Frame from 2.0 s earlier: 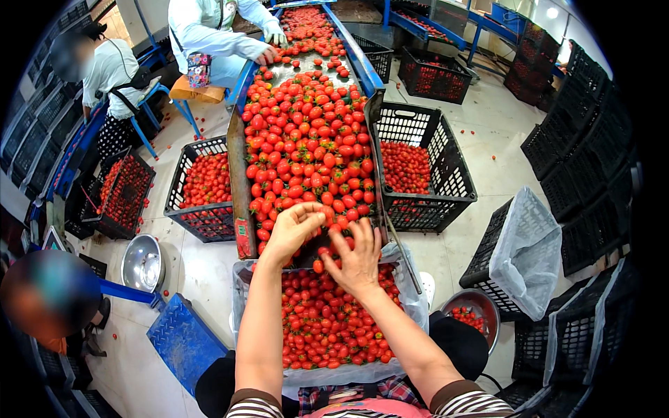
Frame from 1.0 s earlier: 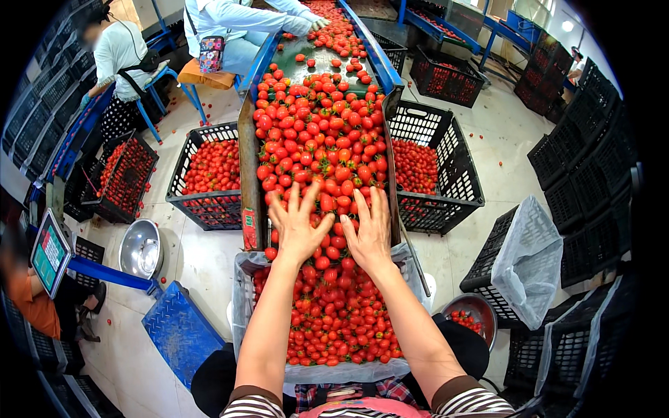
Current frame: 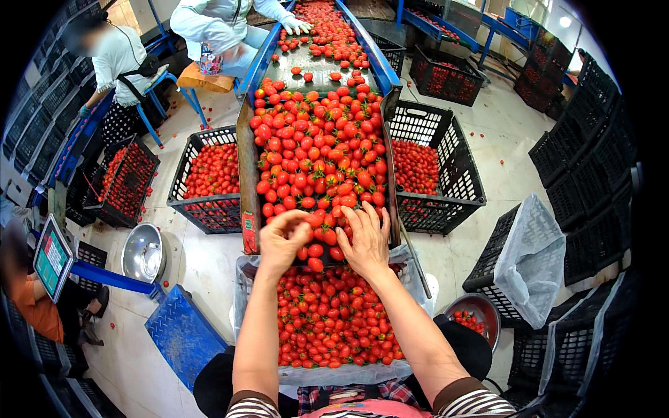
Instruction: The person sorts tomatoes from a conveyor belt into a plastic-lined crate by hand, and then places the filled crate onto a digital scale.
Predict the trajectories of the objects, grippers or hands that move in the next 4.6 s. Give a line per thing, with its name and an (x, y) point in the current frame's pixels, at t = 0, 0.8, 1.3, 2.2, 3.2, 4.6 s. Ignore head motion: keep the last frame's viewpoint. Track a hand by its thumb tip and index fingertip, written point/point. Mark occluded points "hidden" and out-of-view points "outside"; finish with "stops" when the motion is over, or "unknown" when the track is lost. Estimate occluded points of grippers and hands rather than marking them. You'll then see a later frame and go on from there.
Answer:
left hand: (302, 217)/(302, 208) (305, 224)/(295, 218) (310, 187)/(292, 165) (319, 201)/(306, 176) (353, 199)/(357, 181) (352, 174)/(342, 145)
right hand: (339, 231)/(345, 207) (346, 236)/(350, 219) (344, 221)/(355, 202) (336, 204)/(348, 181) (334, 235)/(343, 211) (340, 229)/(350, 209)

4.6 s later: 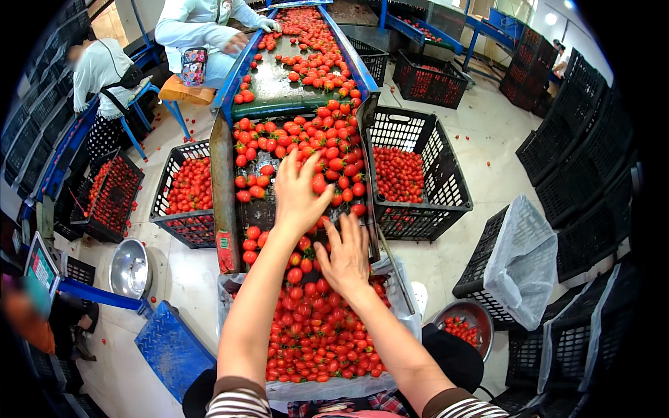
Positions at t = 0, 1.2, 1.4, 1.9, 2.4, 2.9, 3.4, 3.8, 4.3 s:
metal chute gate lever: (396, 272) (396, 272) (396, 272) (396, 272) (389, 261) (384, 178) stops
left hand: (329, 186)/(317, 156) (295, 147)/(280, 138) (328, 186)/(322, 169) (294, 244)/(285, 223) (283, 323)/(279, 328) (284, 290)/(282, 284) (306, 286)/(303, 272) (349, 305)/(346, 292) (348, 354)/(347, 338)
right hand: (319, 243)/(328, 222) (324, 260)/(332, 242) (325, 247)/(344, 219) (329, 271)/(334, 255) (397, 278)/(399, 264) (401, 167)/(399, 167) (331, 324)/(337, 313) (367, 330)/(371, 316) (381, 337)/(379, 326)

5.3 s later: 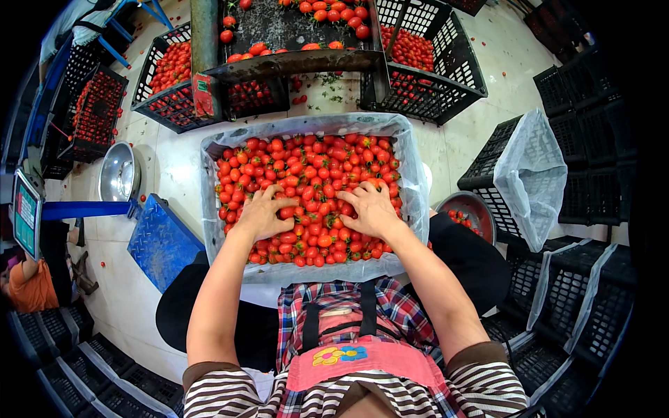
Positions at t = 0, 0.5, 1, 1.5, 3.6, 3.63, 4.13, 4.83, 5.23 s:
left hand: (292, 225)/(294, 204) (251, 244)/(260, 225) (251, 179)/(258, 159) (282, 226)/(277, 207) (304, 246)/(302, 238) (305, 247)/(305, 240) (318, 251)/(316, 245) (266, 239)/(261, 229) (230, 250)/(217, 243)
right hand: (345, 217)/(341, 193) (373, 222)/(366, 204) (322, 179)/(315, 161) (361, 223)/(359, 205) (361, 209)/(360, 205) (360, 209)/(360, 206) (350, 204)/(348, 194) (408, 218)/(419, 199) (412, 215)/(425, 199)

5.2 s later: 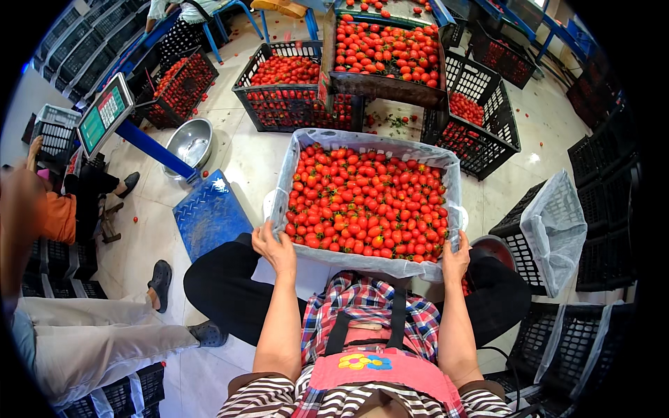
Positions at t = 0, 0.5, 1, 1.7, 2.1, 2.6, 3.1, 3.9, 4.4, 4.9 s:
red cherry tomato: hidden hidden hidden hidden hidden hidden hidden (399, 170) (464, 157) hidden
left hand: (283, 232)/(273, 223) (298, 232)/(292, 226) (309, 202)/(306, 189) (309, 195)/(310, 188) (404, 257)/(407, 237) (380, 193)/(377, 175) (388, 223)/(384, 206) (338, 239)/(341, 227) (333, 237)/(334, 223) (329, 236)/(324, 221)
right hand: (448, 242)/(461, 229) (447, 240)/(458, 230) (445, 243)/(457, 233) (444, 238)/(462, 226) (410, 228)/(398, 228) (436, 162)/(436, 161) (395, 215)/(396, 208) (394, 179)/(391, 175) (461, 159)/(459, 160) (352, 205)/(352, 199)

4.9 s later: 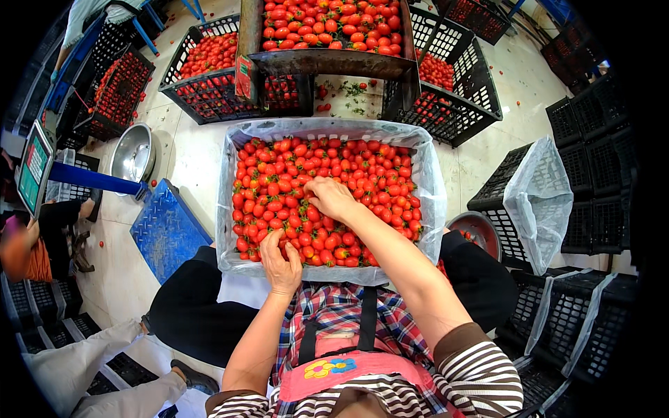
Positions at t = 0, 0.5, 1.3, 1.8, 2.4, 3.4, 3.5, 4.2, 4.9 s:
plastic-lined crate of tomatoes: (328, 202) (328, 202) (328, 202) (328, 202) (329, 203) (327, 186) stops
metal chute gate lever: (431, 40) (431, 40) (431, 40) (431, 40) (431, 40) (424, 46) (426, 68) (435, 130) (435, 130)
red cherry tomato: hidden (312, 195) (447, 115) hidden hidden hidden hidden hidden hidden
left hand: (287, 244)/(278, 230) (308, 244)/(298, 232) (322, 224)/(322, 210) (353, 210)/(350, 200) (222, 231)/(213, 230) (322, 179)/(326, 168) (323, 172)/(328, 158) (324, 118)/(306, 84) (357, 72)/(353, 54)
right hand: (310, 200)/(309, 193) (314, 200)/(310, 192) (465, 104)/(451, 109) (424, 208)/(435, 197) (426, 230)/(424, 237) (433, 32)/(420, 41) (443, 54)/(422, 67) (347, 115)/(364, 87) (355, 98)/(365, 80)

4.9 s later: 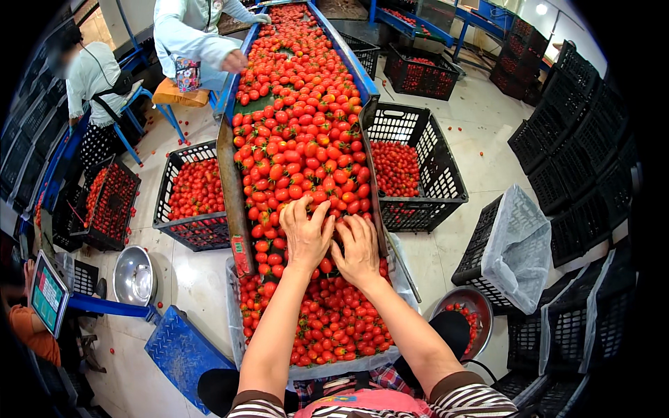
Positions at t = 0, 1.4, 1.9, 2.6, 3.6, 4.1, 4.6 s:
left hand: (331, 218)/(325, 202) (322, 226)/(312, 203) (298, 240)/(289, 227) (297, 241)/(293, 230) (305, 198)/(287, 174) (290, 262)/(289, 256) (329, 255)/(329, 237)

